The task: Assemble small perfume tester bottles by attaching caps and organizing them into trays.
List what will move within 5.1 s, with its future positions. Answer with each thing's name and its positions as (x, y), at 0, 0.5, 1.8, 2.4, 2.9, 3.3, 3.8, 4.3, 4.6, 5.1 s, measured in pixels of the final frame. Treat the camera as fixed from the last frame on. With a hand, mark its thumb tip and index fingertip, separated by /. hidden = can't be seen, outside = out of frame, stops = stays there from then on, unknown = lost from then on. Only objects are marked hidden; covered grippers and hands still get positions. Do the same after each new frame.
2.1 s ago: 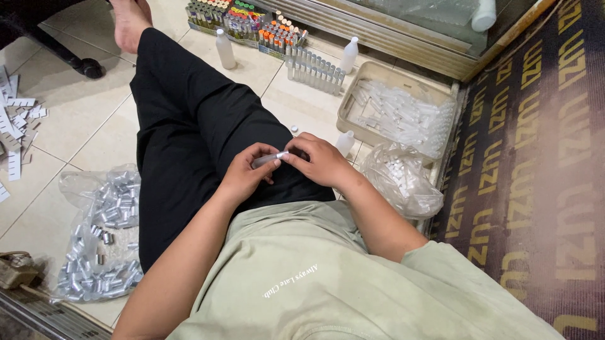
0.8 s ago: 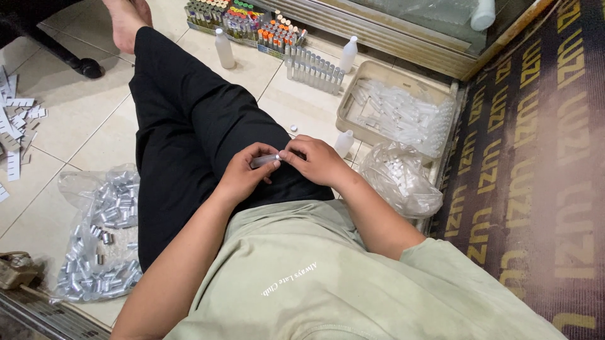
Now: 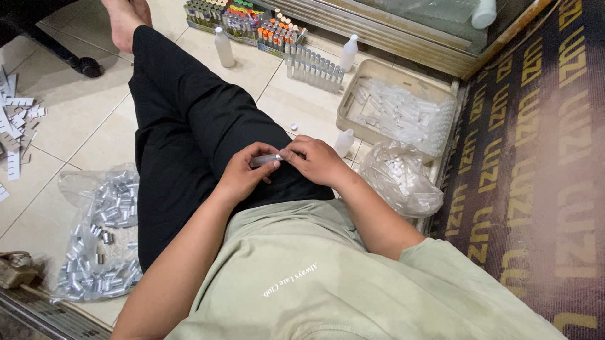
small clear vial with silver cap: (266, 160) (264, 159) (264, 160) (283, 150) (341, 110) (358, 101) (396, 106) (392, 104) (387, 92) (349, 63)
left hand: (278, 164)/(277, 153) (277, 163)/(276, 153) (277, 164)/(276, 153) (274, 165)/(273, 150) (263, 167)/(266, 158) (262, 172)/(268, 171) (258, 166)/(261, 162) (246, 154)/(248, 146) (235, 145)/(237, 137) (211, 120)/(209, 118)
right hand: (280, 151)/(282, 156) (280, 153)/(285, 159) (279, 153)/(289, 162) (295, 145)/(294, 140) (346, 101)/(349, 98) (366, 91)/(368, 90) (409, 97)/(410, 94) (401, 93)/(403, 91) (395, 84)/(403, 82) (352, 57)/(358, 50)

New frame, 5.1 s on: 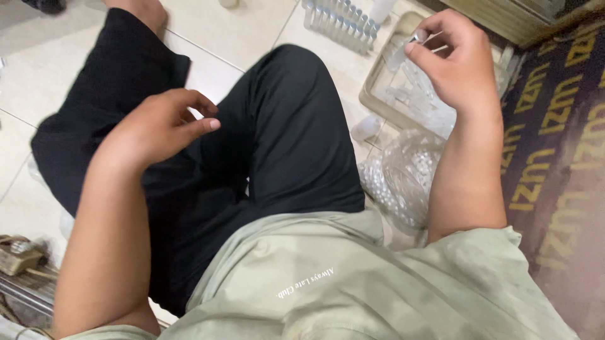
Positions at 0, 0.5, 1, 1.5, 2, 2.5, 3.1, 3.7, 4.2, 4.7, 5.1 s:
small clear vial with silver cap: (403, 53) outside (305, 0) (309, 6) hidden hidden hidden hidden hidden hidden hidden
left hand: (216, 124)/(213, 117) (196, 99)/(193, 99) (189, 103)/(188, 109) (190, 103)/(189, 109) (198, 107)/(195, 110) (213, 101)/(212, 98) (233, 116)/(230, 116) (262, 137)/(263, 132) (272, 141)/(272, 144) (325, 152)/(326, 147) (316, 162)/(313, 144)
right hand: (408, 44)/(419, 36) outside outside (312, 9)/(311, 8) outside (240, 68)/(248, 71) (267, 128)/(269, 117) (299, 166)/(295, 152) (440, 82)/(439, 78) (428, 102)/(429, 93) (384, 131)/(392, 119)

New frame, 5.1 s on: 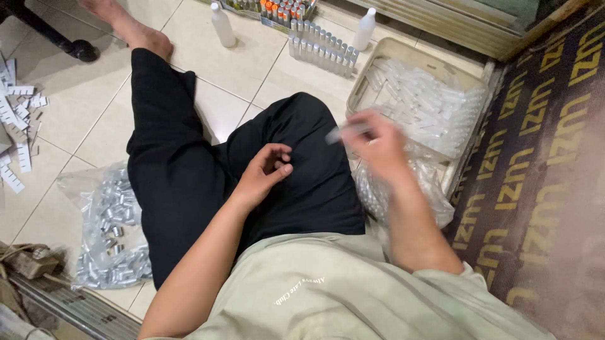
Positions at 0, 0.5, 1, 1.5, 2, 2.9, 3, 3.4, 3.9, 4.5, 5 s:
small clear uncapped vial: (346, 132) (269, 167) (257, 164) (237, 160) (268, 166) (261, 183) stops
open white plastic bottle: (355, 140) (355, 140) (355, 140) (367, 129) (341, 140) (311, 154) stops
left hand: (292, 167)/(291, 152) (265, 170)/(273, 166) (258, 168)/(259, 159) (245, 165)/(242, 155) (276, 172)/(288, 166) (274, 176)/(280, 191) (274, 177)/(280, 192) (275, 176)/(280, 190) (277, 177)/(280, 189) (283, 180)/(281, 189) (285, 181)/(282, 191)
right hand: (344, 133)/(352, 123) (332, 132)/(336, 114) (348, 149)/(355, 127) (354, 140)/(375, 115) (316, 156)/(335, 103) (307, 151)/(292, 129) (309, 150)/(293, 129) (309, 148)/(293, 129) (308, 146)/(293, 130) (313, 147)/(294, 131) (315, 147)/(293, 133)

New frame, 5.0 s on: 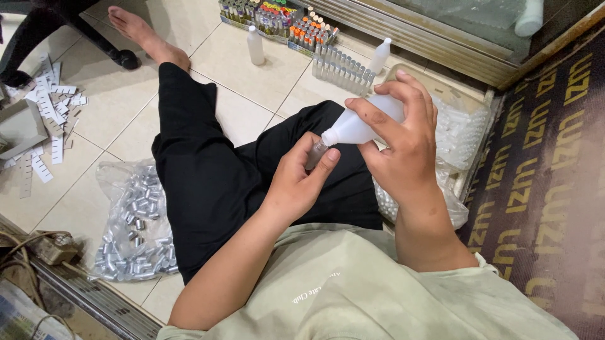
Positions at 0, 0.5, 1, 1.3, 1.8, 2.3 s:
right hand: (360, 123)/(349, 103) (361, 122)/(350, 103) (373, 125)/(350, 103) (372, 124)/(350, 104) (374, 127)/(348, 105) (377, 127)/(348, 106)

